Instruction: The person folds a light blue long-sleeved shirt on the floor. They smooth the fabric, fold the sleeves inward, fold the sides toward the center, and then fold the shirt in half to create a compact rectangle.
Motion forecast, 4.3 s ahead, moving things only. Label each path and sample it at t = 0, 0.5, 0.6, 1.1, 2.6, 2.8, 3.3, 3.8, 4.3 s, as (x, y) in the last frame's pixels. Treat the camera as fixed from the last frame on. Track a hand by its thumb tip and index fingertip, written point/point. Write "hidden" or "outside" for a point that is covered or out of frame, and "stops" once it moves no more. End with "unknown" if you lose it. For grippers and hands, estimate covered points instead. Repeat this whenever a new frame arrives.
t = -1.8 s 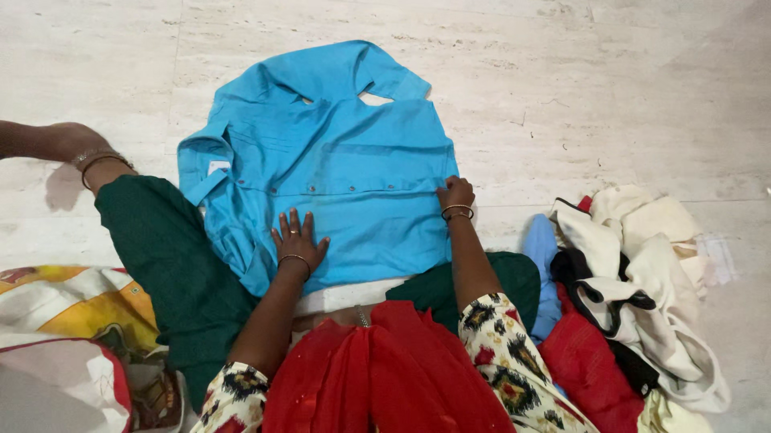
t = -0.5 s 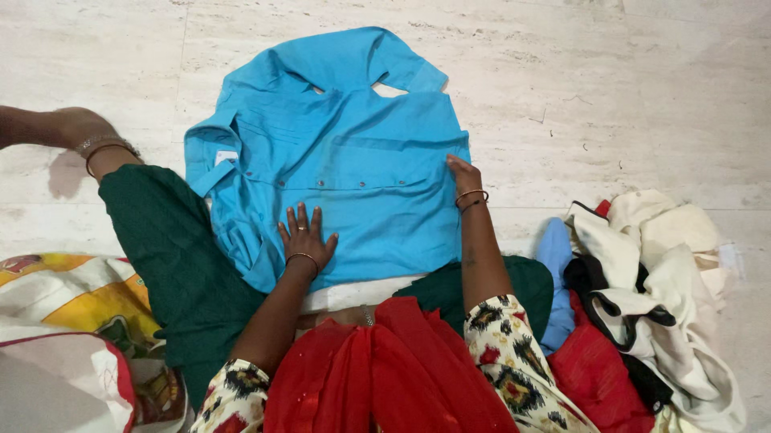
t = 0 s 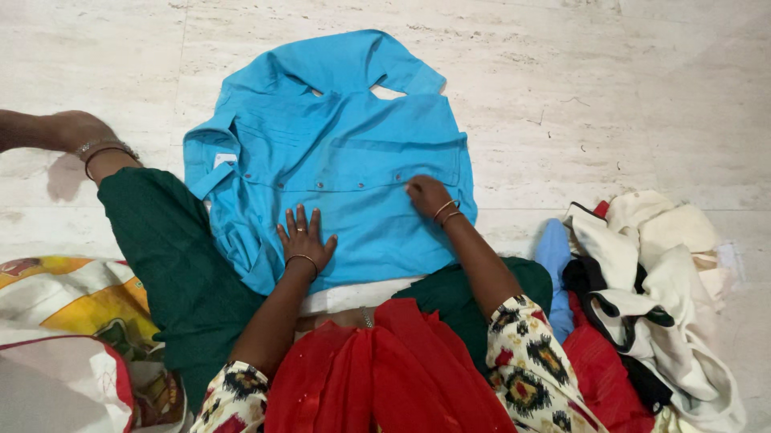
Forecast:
light blue long-sleeved shirt: (340, 172) (347, 172) (347, 172) (348, 172) (334, 159) (333, 159) (340, 158) (340, 139) (330, 140)
left hand: (335, 236)/(314, 207) (328, 233)/(315, 224) (322, 248)/(306, 239) (271, 276)/(268, 246) (245, 207)/(210, 214) (230, 205)/(211, 211) (246, 193)/(234, 188) (271, 157)/(251, 144) (278, 254)/(247, 220)
right hand: (417, 182)/(420, 178) (430, 255)/(435, 254) (444, 257)/(452, 256) (424, 266)/(431, 264) (397, 197)/(411, 175) (405, 190)/(421, 171) (406, 175)/(416, 162) (378, 157)/(387, 133) (378, 243)/(377, 225)

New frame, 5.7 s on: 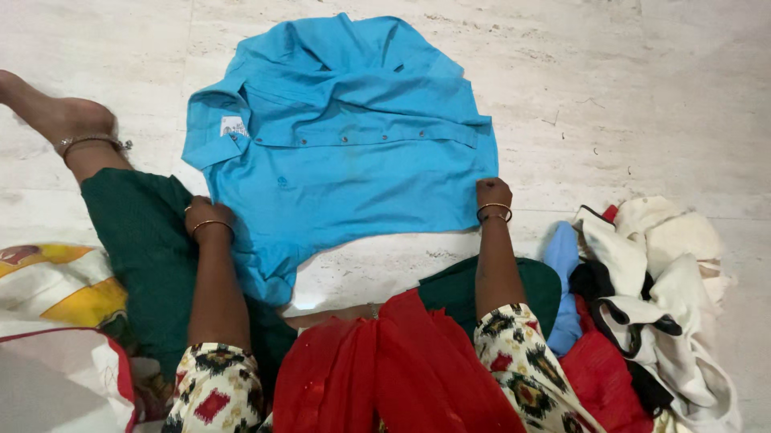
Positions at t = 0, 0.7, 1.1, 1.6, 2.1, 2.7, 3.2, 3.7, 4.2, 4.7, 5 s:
light blue long-sleeved shirt: (347, 144) (343, 144) (346, 145) (344, 146) (340, 144) (336, 142) (345, 137) (340, 108) (345, 130) (341, 135) (343, 137)
left hand: (217, 203)/(206, 203) (211, 199)/(193, 199) (213, 203)/(195, 201) (214, 203)/(195, 201) (213, 195)/(205, 212) (209, 185)/(212, 191) (188, 166)/(191, 164) (168, 84)/(176, 84) (190, 186)/(193, 189) (200, 187)/(195, 182) (206, 188)/(201, 182)
right hand: (477, 182)/(484, 183) (435, 175)/(450, 162) (456, 168)/(471, 158) (487, 173)/(503, 173) (466, 167)/(486, 193) (464, 166)/(474, 180) (509, 141)/(508, 145) (520, 105)/(520, 112) (489, 161)/(492, 165) (348, 209)/(341, 203) (282, 244)/(273, 233)

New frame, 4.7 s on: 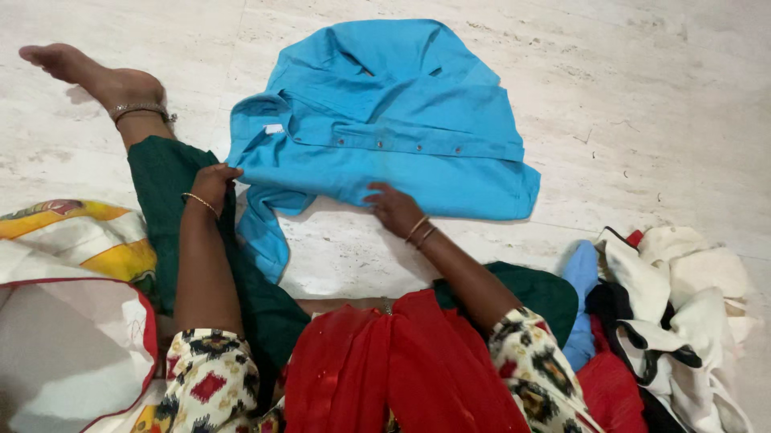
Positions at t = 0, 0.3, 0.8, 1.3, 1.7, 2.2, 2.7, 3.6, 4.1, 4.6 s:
light blue long-sleeved shirt: (379, 135) (381, 137) (383, 143) (386, 139) (386, 139) (386, 139) (386, 139) (382, 183) (386, 186) (390, 187)
left hand: (240, 171)/(235, 166) (244, 173)/(240, 166) (262, 189)/(249, 195) (324, 190)/(319, 172) (362, 208)/(347, 176) (360, 208)/(334, 174) (359, 208)/(334, 174) (346, 233)/(329, 216) (282, 121)/(262, 124) (269, 122)/(265, 120)
right hand: (379, 208)/(373, 202) (310, 235)/(302, 223) (431, 205)/(432, 202) (408, 199)/(411, 190) (373, 217)/(379, 189) (454, 193)/(470, 171) (486, 185)/(512, 171) (486, 223)/(501, 222) (504, 199)/(530, 199) (527, 181)/(529, 179)

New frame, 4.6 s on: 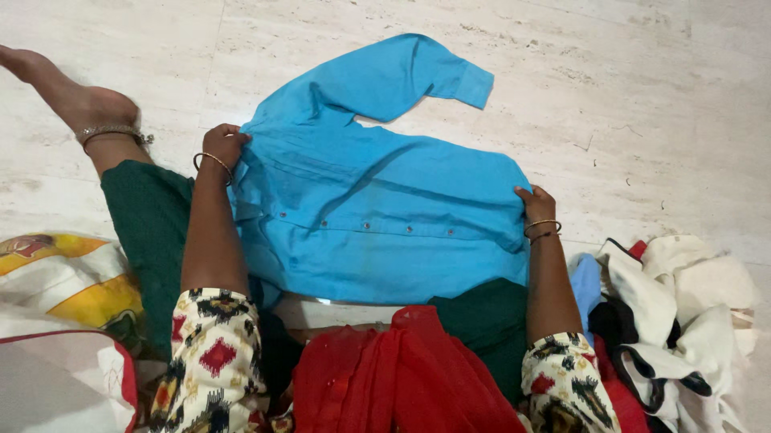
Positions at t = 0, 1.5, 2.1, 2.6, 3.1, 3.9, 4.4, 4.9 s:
light blue long-sleeved shirt: (376, 200) (364, 205) (371, 178) (404, 21) (374, 118) (372, 157) (373, 234) (522, 51)
left hand: (248, 137)/(244, 136) (228, 180)/(227, 170) (207, 106)/(210, 107) outside (194, 170)/(198, 156) (275, 217)/(272, 203) (206, 250)/(213, 231) (157, 20)/outside
right hand: (515, 187)/(518, 184) (520, 210)/(520, 202) (561, 161)/(557, 161) outside (565, 169)/(563, 167) (531, 192)/(529, 195) (688, 195)/(681, 200) (706, 123)/(700, 124)

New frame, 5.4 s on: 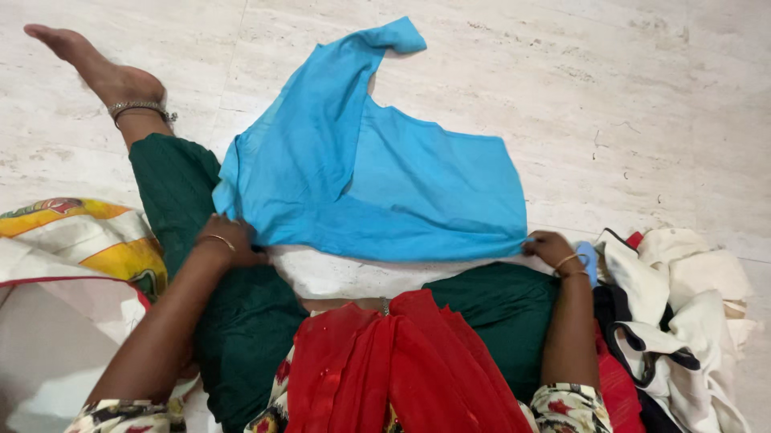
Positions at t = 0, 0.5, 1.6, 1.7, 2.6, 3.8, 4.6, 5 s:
light blue long-sleeved shirt: (367, 180) (367, 189) (356, 149) (355, 157) (360, 162) (364, 163) (369, 174) (369, 174)
left hand: (271, 260)/(245, 234) (275, 252)/(259, 240) (250, 222)/(243, 205) (242, 229)/(233, 211) (316, 195)/(310, 186) (363, 163)/(355, 146) (369, 203)/(341, 178) (347, 180)/(333, 158)
right hand: (523, 243)/(522, 244) (482, 264)/(477, 250) (449, 214)/(464, 191) (451, 220)/(465, 213) (427, 212)/(430, 211) (398, 156)/(402, 151) (383, 214)/(402, 197) (450, 183)/(474, 177)

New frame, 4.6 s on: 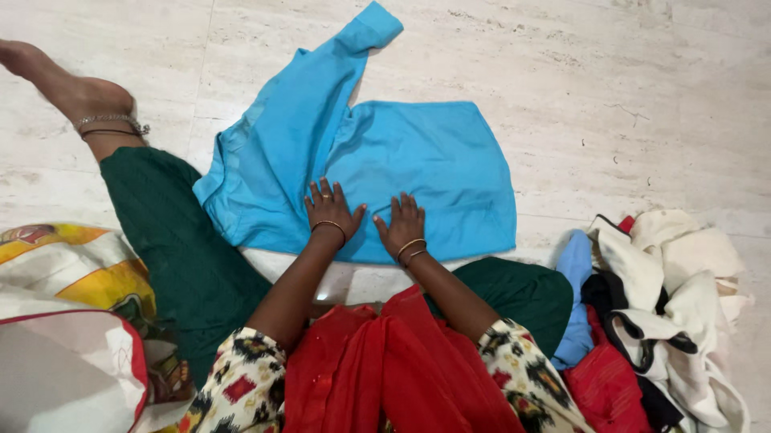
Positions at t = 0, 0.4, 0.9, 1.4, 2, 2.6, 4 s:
light blue long-sleeved shirt: (359, 174) (359, 174) (359, 174) (360, 180) (356, 184) (357, 192) (349, 220)
left hand: (363, 206)/(333, 182) (339, 184)/(324, 162) (357, 183)/(341, 156) (304, 124)/(294, 121) (308, 299)/(314, 294) (270, 84)/(262, 84) (245, 210)/(252, 203)
right hand: (378, 216)/(396, 197) (444, 181)/(468, 173) (408, 175)/(431, 154) (433, 170)/(461, 155) (432, 169)/(461, 154) (434, 175)/(463, 159) (477, 196)/(479, 193)

